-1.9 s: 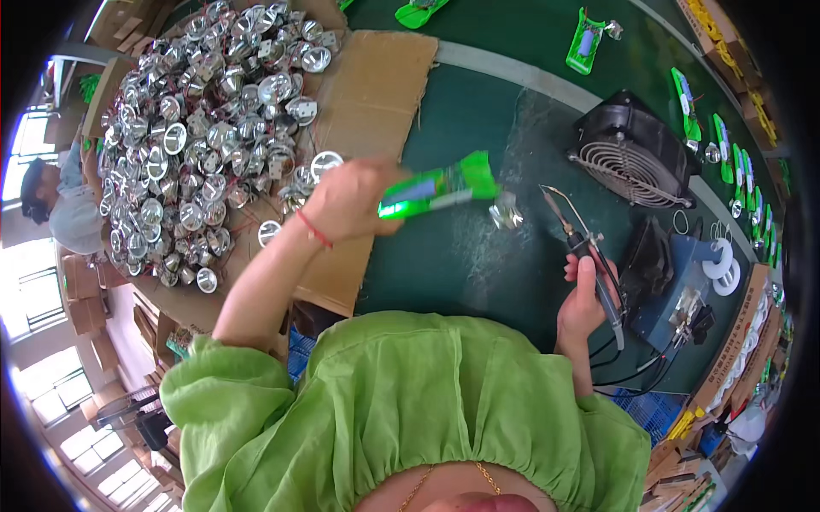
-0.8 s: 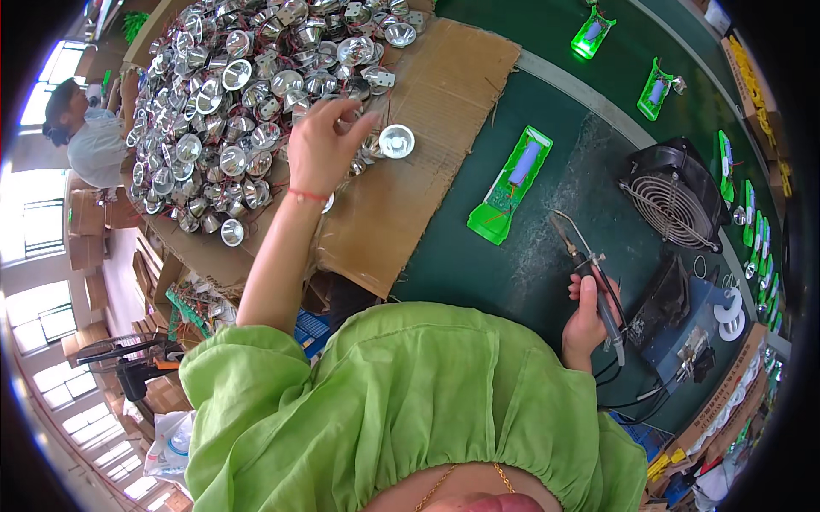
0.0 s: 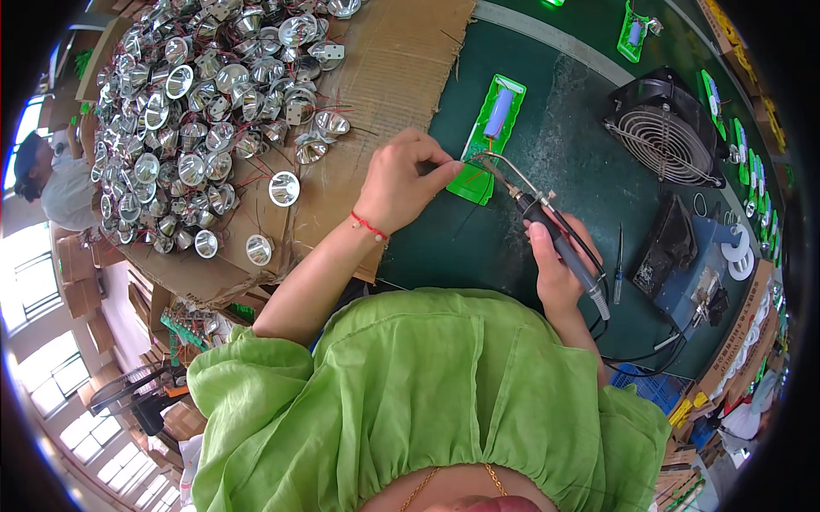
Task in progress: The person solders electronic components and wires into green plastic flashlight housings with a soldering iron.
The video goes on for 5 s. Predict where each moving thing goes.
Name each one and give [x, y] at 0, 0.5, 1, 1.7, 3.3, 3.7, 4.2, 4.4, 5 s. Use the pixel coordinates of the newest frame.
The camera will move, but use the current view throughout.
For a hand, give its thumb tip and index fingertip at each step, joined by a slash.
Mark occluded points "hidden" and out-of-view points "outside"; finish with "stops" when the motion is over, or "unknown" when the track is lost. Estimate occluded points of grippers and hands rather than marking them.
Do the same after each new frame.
soldering iron with solder feed tube: [548, 228] [543, 224] [566, 233] [556, 234] [613, 248] [602, 248] [566, 243] [567, 241] [561, 236]
green flashlight housing with battery: [488, 138] [488, 138] [488, 138] [488, 138] [476, 165] [477, 156] stops
silver LED reflector with wires: hidden hidden hidden hidden [443, 199] [457, 209] stops
left hand: [453, 168]/[446, 169] [459, 165]/[448, 164] [462, 163]/[449, 165] [470, 177]/[462, 170] [459, 162]/[488, 129] [476, 166]/[485, 157] stops
right hand: [534, 229]/[546, 214] [532, 225]/[541, 210] [558, 229]/[564, 213] [548, 235]/[557, 217] [610, 250]/[616, 236] [594, 255]/[606, 236] [555, 244]/[565, 229] [555, 245]/[566, 227] [550, 240]/[560, 226]

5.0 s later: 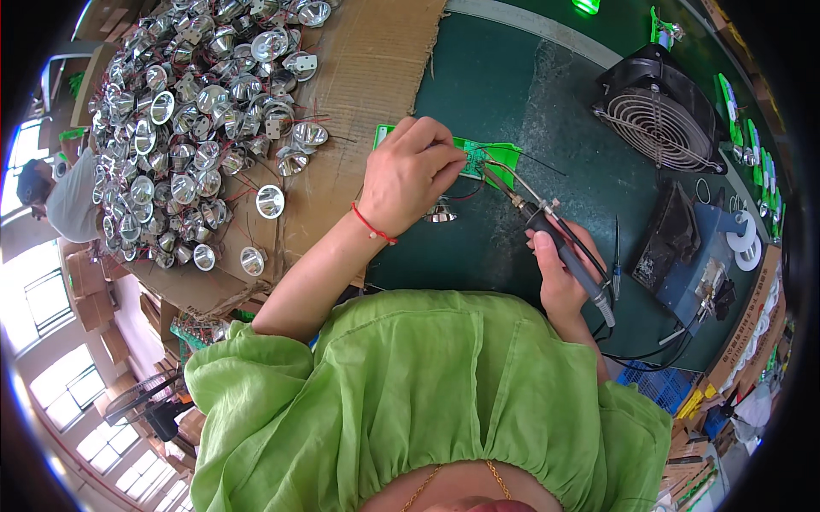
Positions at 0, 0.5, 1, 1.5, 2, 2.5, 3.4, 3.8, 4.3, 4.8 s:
soldering iron with solder feed tube: [551, 233] [544, 230] [570, 239] [570, 243] [564, 245] [553, 241] [571, 247] [607, 232] [589, 225] [586, 222]
green flashlight housing with battery: hidden hidden hidden hidden hidden hidden hidden hidden outside [468, 62]
left hand: [458, 165]/[460, 158] [457, 165]/[460, 159] [457, 165]/[458, 158] [456, 163]/[457, 154] [372, 163]/[377, 148] [450, 170]/[454, 162] [451, 177]/[453, 168] [403, 165]/[426, 135] outside [473, 122]/[464, 73]
right hand: [539, 237]/[549, 223] [532, 235]/[543, 220] [557, 239]/[569, 220] [556, 245]/[570, 225] [550, 247]/[560, 227] [543, 245]/[554, 230] [551, 246]/[564, 225] [602, 231]/[609, 217] [580, 226]/[588, 214] [584, 226]/[588, 211]

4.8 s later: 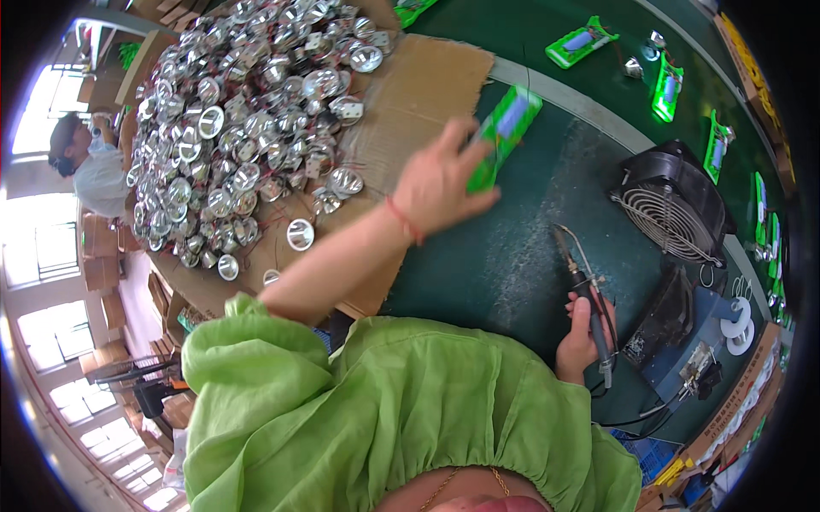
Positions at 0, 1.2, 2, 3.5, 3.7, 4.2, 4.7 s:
soldering iron with solder feed tube: [587, 297] [539, 301] [537, 299] [556, 298] [578, 307] [613, 319] [554, 313]
green flashlight housing with battery: [501, 134] [487, 204] [487, 204] [487, 204] [487, 204] [471, 226] [464, 229]
silver LED reflector with wires: hidden [422, 274] hidden hidden [428, 254] [478, 286] [487, 295]
left hand: [497, 192]/[496, 144] [447, 242]/[442, 235] [466, 234]/[455, 232] [468, 226]/[450, 228] [458, 195]/[457, 178] [467, 241]/[477, 208] [474, 233]/[475, 225]
right hand: [584, 301]/[591, 287] [526, 301]/[539, 285] [526, 299]/[537, 286] [551, 298]/[556, 282] [572, 304]/[578, 289] [608, 321]/[617, 305] [542, 315]/[556, 298]

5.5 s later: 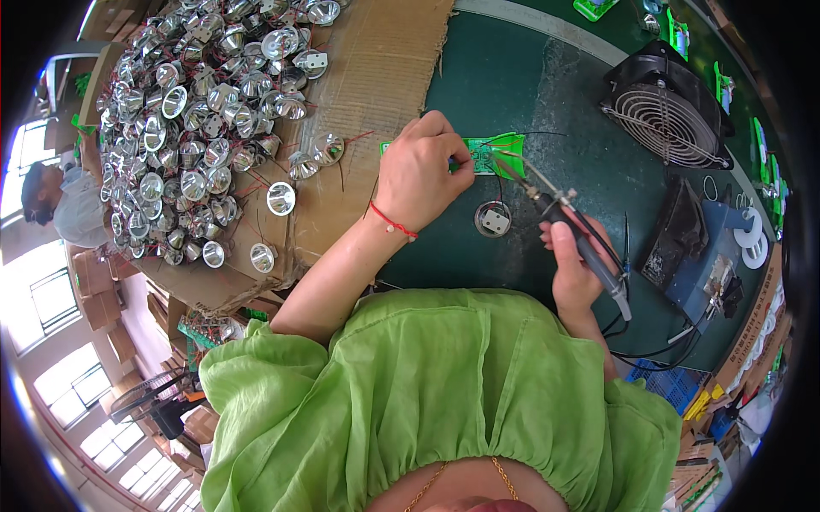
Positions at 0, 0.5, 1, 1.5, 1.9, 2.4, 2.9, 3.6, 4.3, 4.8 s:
soldering iron with solder feed tube: [571, 230] [579, 234] [576, 236] [569, 230] [566, 234] [562, 236] [579, 239] [600, 225] [592, 214] [584, 230]
green flashlight housing with battery: [456, 156] [456, 156] [456, 156] [456, 156] [456, 156] [456, 156] [456, 156] [493, 7] outside outside
green flashlight housing with battery: hidden hidden hidden hidden hidden hidden hidden outside [472, 81] [468, 134]
silver LED reflector with wires: [492, 219] [492, 219] [492, 219] [492, 219] [492, 219] [492, 219] [492, 219] [534, 25] outside outside
silver LED reflector with wires: [328, 148] [328, 148] [328, 148] [328, 148] [328, 148] [328, 148] [328, 148] [328, 148] [328, 148] [298, 123]
left hand: [463, 163]/[461, 159] [467, 175]/[458, 172] [420, 182]/[424, 166] [439, 188]/[449, 176] [465, 173]/[468, 165] [466, 180]/[467, 172] [466, 177]/[466, 172] [476, 51]/[447, 22] [474, 152]/[450, 109] [354, 134]/[347, 132]
right hand: [554, 227]/[563, 209] [569, 232]/[576, 212] [565, 236]/[572, 216] [559, 234]/[566, 214] [555, 237]/[564, 222] [549, 237]/[556, 224] [566, 239]/[575, 219] [593, 223]/[599, 210] [584, 217]/[590, 204] [579, 232]/[585, 217]

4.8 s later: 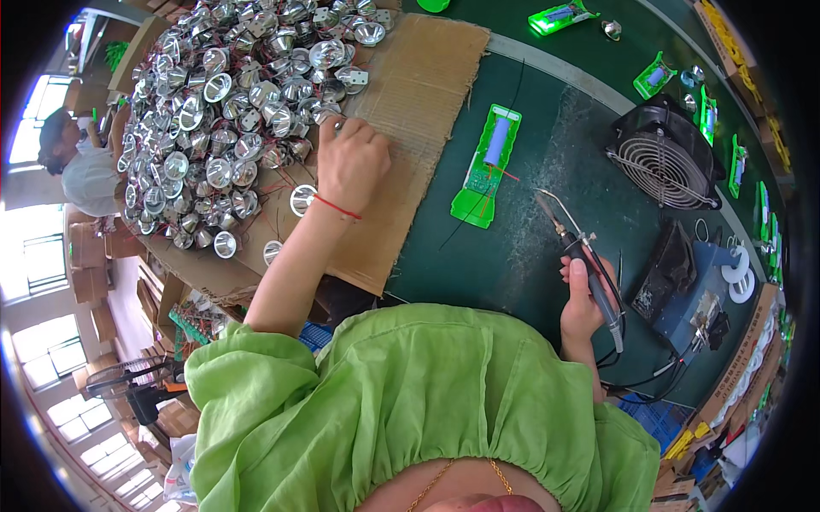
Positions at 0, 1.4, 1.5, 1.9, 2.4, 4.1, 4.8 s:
soldering iron with solder feed tube: [583, 262] [567, 262] [566, 262] [553, 258] [545, 247] [562, 269] [576, 276]
silver LED reflector with wires: [336, 131] [453, 235] [456, 237] [450, 233] [449, 231] [557, 222] [557, 222]
left hand: [385, 151]/[379, 148] [472, 203]/[464, 194] [479, 217]/[475, 203] [472, 205]/[459, 202] [472, 199]/[459, 200] [487, 201]/[486, 198] [486, 197]/[481, 197]

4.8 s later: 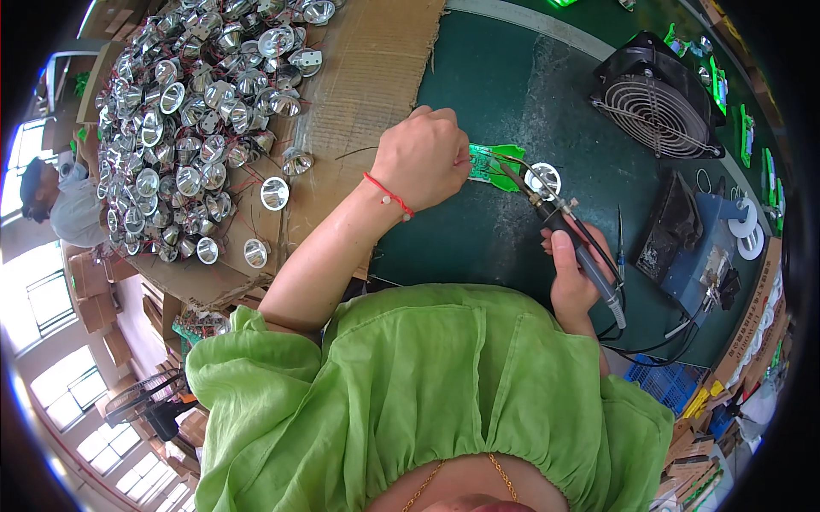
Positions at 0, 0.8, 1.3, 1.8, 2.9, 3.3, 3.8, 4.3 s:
soldering iron with solder feed tube: [570, 238] [599, 225] [600, 220] [595, 212] [537, 203] [534, 202] [532, 199] [553, 202]
green flashlight housing with battery: [461, 163] [462, 155] outside stops
green flashlight housing with battery: hidden hidden outside [457, 41] [455, 115] stops
silver LED reflector with wires: [542, 180] [544, 180] outside outside outside hidden hidden hidden
silver LED reflector with wires: hidden hidden hidden hidden [387, 197] [410, 195] stops
left hand: [461, 162]/[456, 163] [428, 165]/[437, 133] outside [462, 95]/[439, 68] [406, 149]/[401, 153] [434, 153]/[424, 150] stops
right hand: [555, 235]/[565, 217] [596, 224]/[602, 209] [594, 219]/[599, 206] [593, 216]/[593, 204] [527, 205]/[539, 187] [518, 199]/[529, 187] [521, 197]/[529, 183] [541, 199]/[549, 181]

